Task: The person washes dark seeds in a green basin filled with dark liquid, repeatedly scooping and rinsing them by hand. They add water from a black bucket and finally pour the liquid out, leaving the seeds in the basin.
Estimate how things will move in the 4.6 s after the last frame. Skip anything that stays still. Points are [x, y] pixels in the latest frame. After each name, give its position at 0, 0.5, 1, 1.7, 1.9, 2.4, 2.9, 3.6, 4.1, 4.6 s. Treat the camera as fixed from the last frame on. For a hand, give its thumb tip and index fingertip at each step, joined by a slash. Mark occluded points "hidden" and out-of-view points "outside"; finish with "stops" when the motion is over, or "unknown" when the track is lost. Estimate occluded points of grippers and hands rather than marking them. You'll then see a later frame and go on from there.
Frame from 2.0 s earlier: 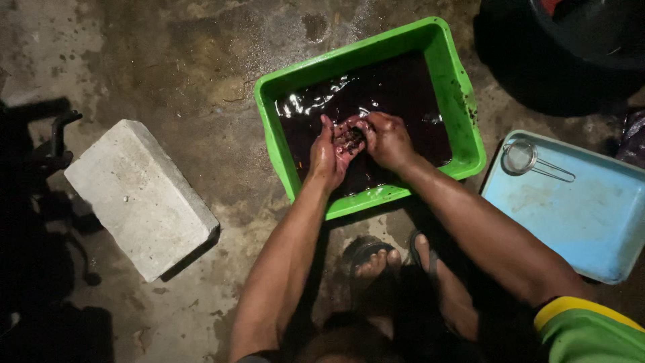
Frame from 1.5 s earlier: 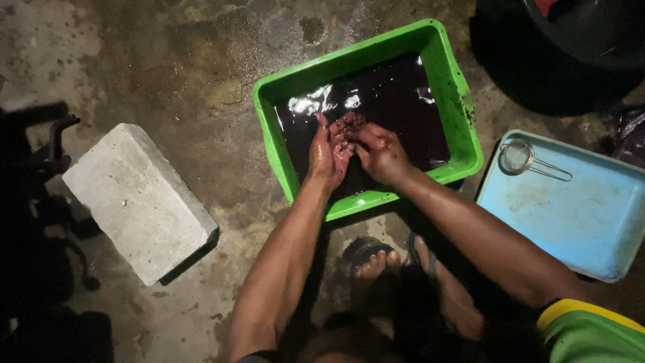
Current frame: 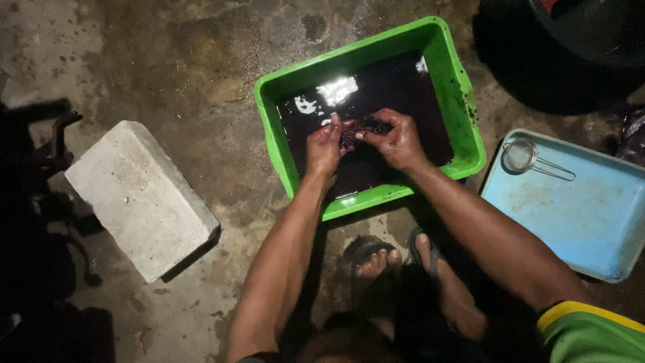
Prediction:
left hand: [339, 117]/[353, 124] [331, 114]/[352, 123] [337, 120]/[355, 126] [370, 138]/[365, 125] [367, 134]/[365, 127] [347, 129]/[350, 131] [334, 111]/[342, 134] [336, 120]/[349, 118] [323, 110]/[344, 113] [311, 110]/[348, 111]
right hand: [358, 134]/[371, 120] [365, 134]/[368, 123] [367, 126]/[370, 125] [364, 131]/[367, 123] [361, 135]/[368, 125] [366, 137]/[355, 137] [379, 110]/[375, 132] [380, 120]/[373, 120] [369, 131]/[376, 121] [361, 129]/[366, 129]

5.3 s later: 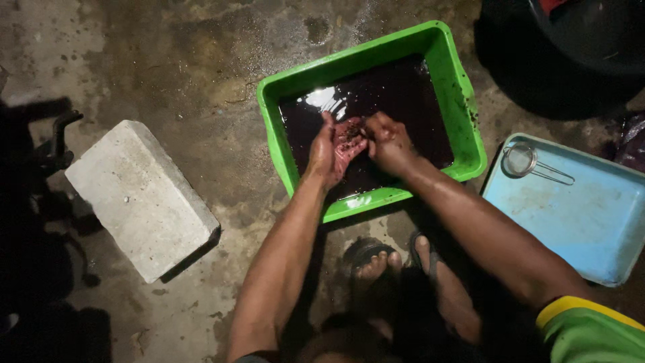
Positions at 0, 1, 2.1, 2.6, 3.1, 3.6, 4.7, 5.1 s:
left hand: [324, 112]/[359, 120] [338, 118]/[330, 89] [355, 183]/[364, 170] [359, 118]/[358, 138] [330, 103]/[357, 120] [349, 106]/[353, 122] [351, 184]/[363, 172] [360, 151]/[365, 148]
right hand: [371, 137]/[365, 127] [398, 94]/[386, 78] [390, 169]/[385, 166] [382, 111]/[380, 110] [382, 114]/[378, 115] [390, 90]/[381, 70] [386, 179]/[379, 167] [372, 139]/[375, 143]

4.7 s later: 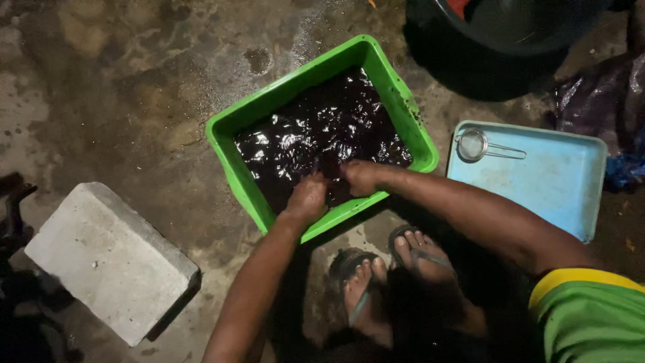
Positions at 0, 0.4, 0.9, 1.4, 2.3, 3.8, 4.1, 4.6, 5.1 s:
left hand: [319, 201]/[329, 186] [319, 168]/[325, 164] [274, 157]/[275, 135] [263, 133]/[246, 130] [280, 140]/[263, 131] [348, 185]/[350, 164] [343, 186]/[352, 163] [305, 159]/[300, 153] [282, 155]/[274, 136]
right hand: [353, 189]/[345, 178] [330, 153]/[335, 156] [334, 120]/[330, 94] [305, 167]/[293, 130] [317, 194]/[299, 185] [351, 138]/[368, 151] [351, 119]/[347, 128] [352, 113]/[351, 99] [324, 128]/[339, 122]

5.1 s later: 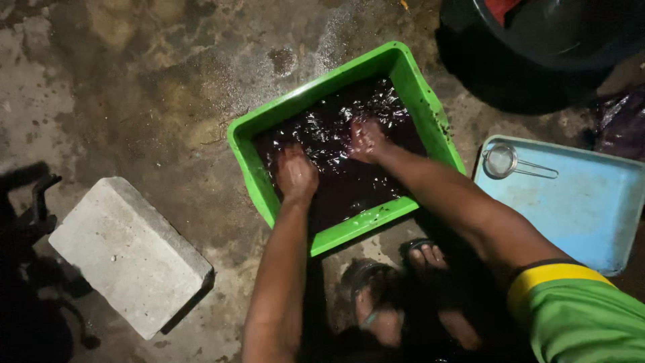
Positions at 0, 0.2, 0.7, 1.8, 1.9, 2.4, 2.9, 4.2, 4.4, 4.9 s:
handful of dark seeds: hidden hidden hidden hidden hidden hidden [358, 191] [371, 163] [370, 156] [378, 165]
left hand: [302, 163]/[295, 144] [297, 166]/[288, 152] [286, 154]/[285, 154] [328, 175]/[307, 146] [330, 180]/[316, 144] [336, 199]/[353, 179] [341, 180]/[353, 178] [341, 150]/[340, 139] [347, 154]/[336, 138] [380, 163]/[382, 149]
right hand: [346, 136]/[361, 130] [332, 161]/[338, 130] [300, 185]/[294, 160] [358, 130]/[348, 115] [357, 125]/[360, 110] [386, 179]/[387, 170] [351, 171]/[359, 183] [391, 121]/[354, 149] [406, 113]/[357, 141] [409, 115]/[362, 142]

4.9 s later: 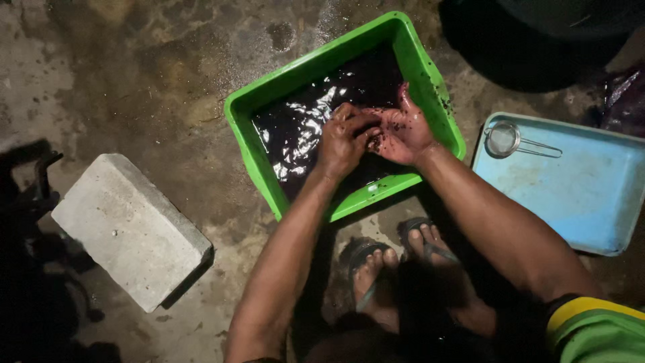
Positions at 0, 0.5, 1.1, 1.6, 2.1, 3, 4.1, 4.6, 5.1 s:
handful of dark seeds: [375, 135] [373, 133] [373, 114] [370, 113] [370, 117] [367, 117] [344, 121] [344, 116] [348, 111]
left hand: [377, 132]/[379, 118] [363, 117]/[356, 119] [365, 135]/[361, 124] [368, 130]/[364, 129] [352, 117]/[344, 102] [334, 108]/[335, 103] [283, 107]/[332, 90] [288, 110]/[331, 93] [293, 112]/[332, 95]
right hand: [408, 84]/[359, 113] [407, 83]/[353, 110] [435, 76]/[362, 84] [435, 77]/[359, 81] [435, 79]/[359, 84] [381, 98]/[365, 98] [335, 137]/[339, 113] [352, 116]/[352, 116] [353, 107]/[357, 97]

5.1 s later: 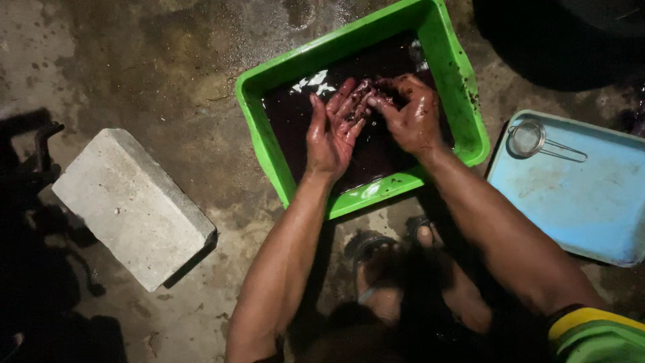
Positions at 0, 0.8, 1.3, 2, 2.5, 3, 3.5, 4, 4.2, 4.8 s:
handful of dark seeds: [369, 101] [360, 108] hidden hidden hidden hidden [395, 144] [367, 128] [362, 128] [350, 133]
left hand: [310, 98]/[352, 82] [300, 95]/[348, 83] [318, 98]/[349, 95] [331, 118]/[316, 91] [325, 138]/[317, 105] [337, 137]/[314, 123] [356, 122]/[358, 119] [339, 105]/[372, 97] [341, 103]/[374, 94] [328, 102]/[362, 100]
right hand: [376, 97]/[381, 86] [364, 121]/[372, 108] [376, 115]/[381, 117] [386, 57]/[393, 59] [391, 105]/[394, 98] [411, 150]/[417, 143] [384, 133]/[386, 146] [382, 144]/[367, 105] [382, 138]/[371, 104] [423, 82]/[380, 81]

